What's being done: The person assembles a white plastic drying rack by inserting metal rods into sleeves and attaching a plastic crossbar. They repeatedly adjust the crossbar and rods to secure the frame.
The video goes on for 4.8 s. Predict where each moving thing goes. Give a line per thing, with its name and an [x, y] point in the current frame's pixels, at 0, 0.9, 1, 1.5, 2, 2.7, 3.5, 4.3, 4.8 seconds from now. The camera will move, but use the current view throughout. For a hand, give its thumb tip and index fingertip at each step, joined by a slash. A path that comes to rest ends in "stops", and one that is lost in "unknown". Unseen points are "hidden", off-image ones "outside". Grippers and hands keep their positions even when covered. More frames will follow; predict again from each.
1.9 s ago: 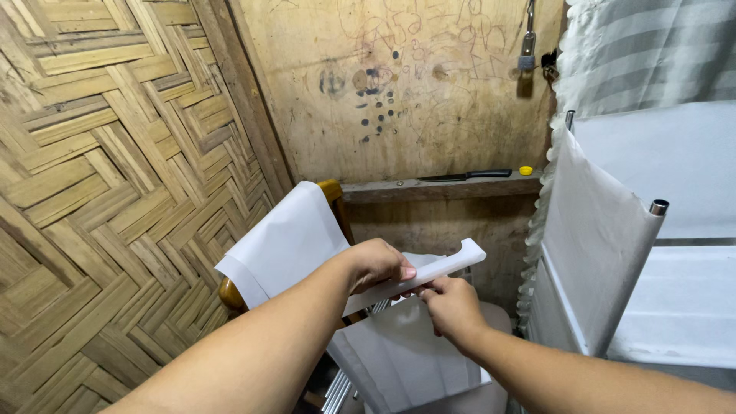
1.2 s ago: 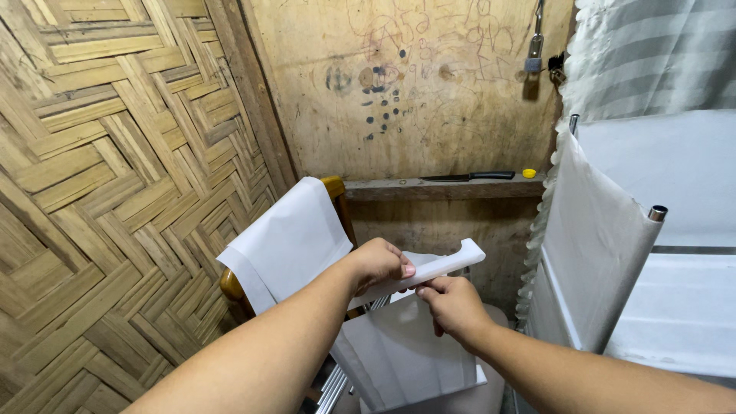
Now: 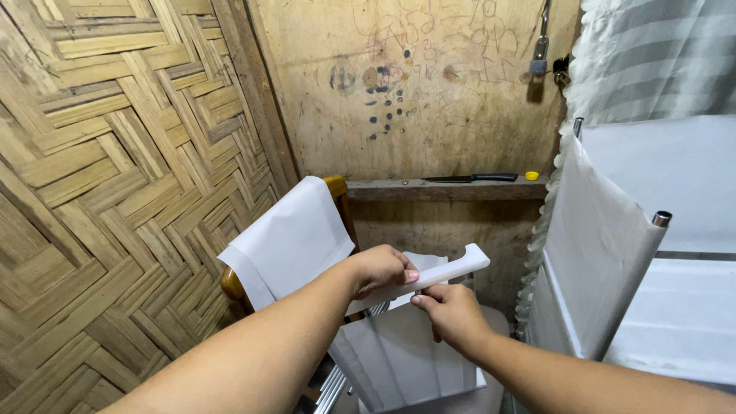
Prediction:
white fabric panel with metal rods: [408, 359] [405, 355] [405, 355] [410, 351] [415, 334] [411, 344] [405, 349] stops
left hand: [414, 278]/[416, 281] [413, 279]/[416, 281] [415, 279]/[416, 281] [415, 275]/[417, 276] [417, 269]/[417, 270] [412, 272]/[413, 272] [410, 269]/[412, 273] [409, 268]/[402, 279] [412, 276]/[412, 279]
right hand: [415, 298]/[413, 303] [418, 298]/[416, 312] [420, 301]/[418, 312] [450, 337]/[429, 288] [518, 209]/[487, 212] [471, 268]/[470, 268] [416, 287]/[412, 290] [415, 288]/[409, 294] [415, 289]/[410, 298]

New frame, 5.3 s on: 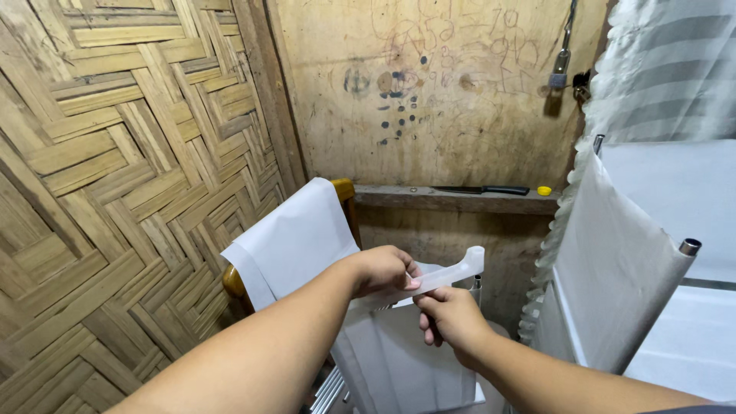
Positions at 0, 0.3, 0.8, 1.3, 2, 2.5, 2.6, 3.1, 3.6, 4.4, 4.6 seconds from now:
white plastic crossbar: [409, 289] [402, 289] [427, 265] [429, 275] [434, 283] [436, 283] [438, 278] [441, 267] [418, 277] [390, 282] [390, 281]
white fabric panel with metal rods: [408, 362] [408, 361] [406, 356] [413, 354] [421, 349] [417, 346] [417, 342] [417, 339] [412, 344] [407, 347] [406, 346]
left hand: [416, 284]/[422, 285] [409, 277]/[420, 282] [437, 290]/[430, 284] [446, 271]/[435, 294] [448, 268]/[444, 273] [451, 278]/[439, 272] [449, 277]/[437, 273] [446, 280]/[430, 274] [419, 301]/[418, 288] [420, 296]/[416, 290] [422, 291]/[413, 285]
right hand: [418, 298]/[415, 308] [421, 297]/[415, 303] [434, 299]/[428, 298] [473, 288]/[469, 285] [470, 284]/[473, 283] [468, 281]/[471, 283] [470, 274]/[471, 278] [463, 253]/[461, 270] [463, 251]/[472, 249] [430, 274]/[431, 268] [429, 275]/[429, 269]

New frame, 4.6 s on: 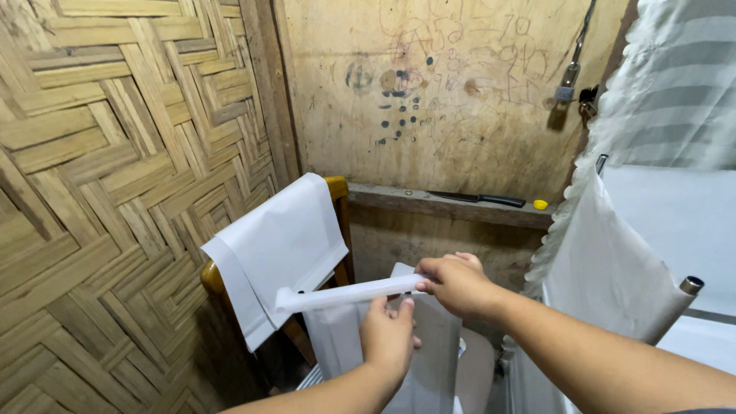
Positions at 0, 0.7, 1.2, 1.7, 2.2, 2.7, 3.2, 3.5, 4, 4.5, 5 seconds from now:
left hand: [409, 304]/[401, 295] [413, 295]/[425, 298] [416, 298]/[428, 297] [414, 299]/[422, 293] [415, 300]/[426, 300] [348, 304]/[346, 306] [354, 300]/[362, 299] [358, 300]/[363, 301] [302, 310]/[294, 316] [308, 300]/[317, 296] [308, 298]/[315, 292]
right hand: [418, 286]/[419, 280] [424, 288]/[420, 280] [425, 293]/[419, 284] [428, 294]/[421, 284] [433, 294]/[420, 281] [418, 287]/[420, 277] [407, 287]/[423, 281] [409, 290]/[419, 283] [414, 290]/[400, 272] stops

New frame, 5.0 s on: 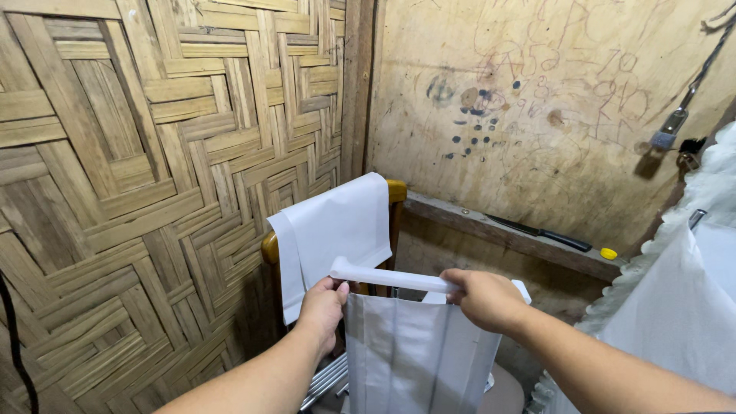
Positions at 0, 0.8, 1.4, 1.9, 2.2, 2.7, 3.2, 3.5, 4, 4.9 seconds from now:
left hand: [348, 285]/[356, 281] [345, 258]/[344, 279] [349, 266]/[339, 285] [351, 263]/[343, 280] [333, 272]/[341, 284] [344, 290]/[348, 287] [347, 291]/[349, 287] [337, 280]/[340, 285] [353, 272]/[347, 287] [398, 296]/[407, 303]
right hand: [454, 296]/[444, 277] [455, 300]/[441, 280] [454, 302]/[438, 283] [386, 296]/[399, 285] [372, 283]/[373, 275] [374, 287]/[365, 277] [374, 287]/[365, 276] [375, 289]/[368, 274] [385, 298]/[375, 277] [413, 298]/[403, 280]

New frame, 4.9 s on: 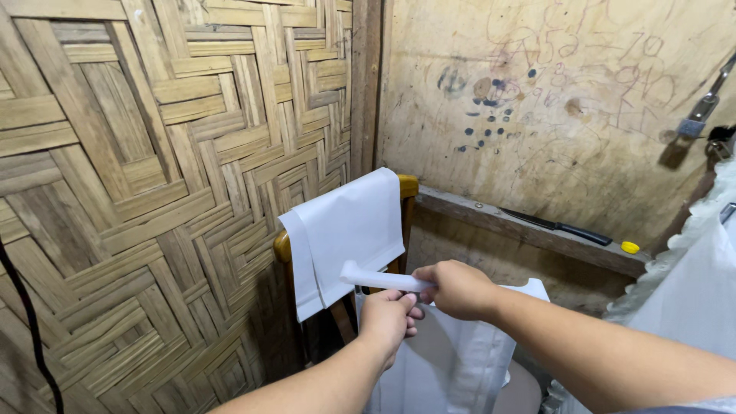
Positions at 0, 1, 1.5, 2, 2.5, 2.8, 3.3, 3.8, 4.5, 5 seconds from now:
left hand: [412, 295]/[421, 302] [404, 266]/[411, 285] [410, 269]/[416, 285] [461, 297]/[469, 300] [470, 297]/[476, 311] [471, 298]/[475, 311] [468, 295]/[470, 310] [464, 298]/[474, 302] stops
right hand: [427, 296]/[416, 278] [469, 254]/[467, 257] [473, 286]/[468, 295] [476, 285]/[469, 291] [477, 286]/[470, 294] [477, 289]/[469, 293] [479, 288]/[473, 290] [478, 290]/[471, 290] stops

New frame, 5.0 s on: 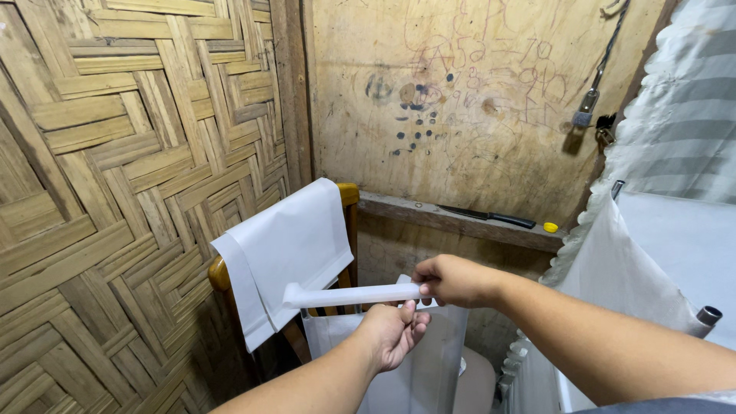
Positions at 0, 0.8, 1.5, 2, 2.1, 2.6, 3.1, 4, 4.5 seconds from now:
left hand: [412, 302]/[417, 298] [406, 287]/[413, 295] [357, 310]/[361, 310] [356, 310]/[362, 307] [355, 309]/[362, 310] [377, 268]/[366, 269] [378, 270]/[369, 287] [384, 272]/[378, 285] [374, 272]/[344, 304]
right hand: [423, 294]/[416, 293] [427, 295]/[420, 290] [395, 294]/[403, 295] [368, 291]/[370, 303] [367, 292]/[369, 303] [375, 292]/[376, 287] [475, 286]/[464, 283] [472, 270]/[487, 254] [394, 272]/[415, 300]

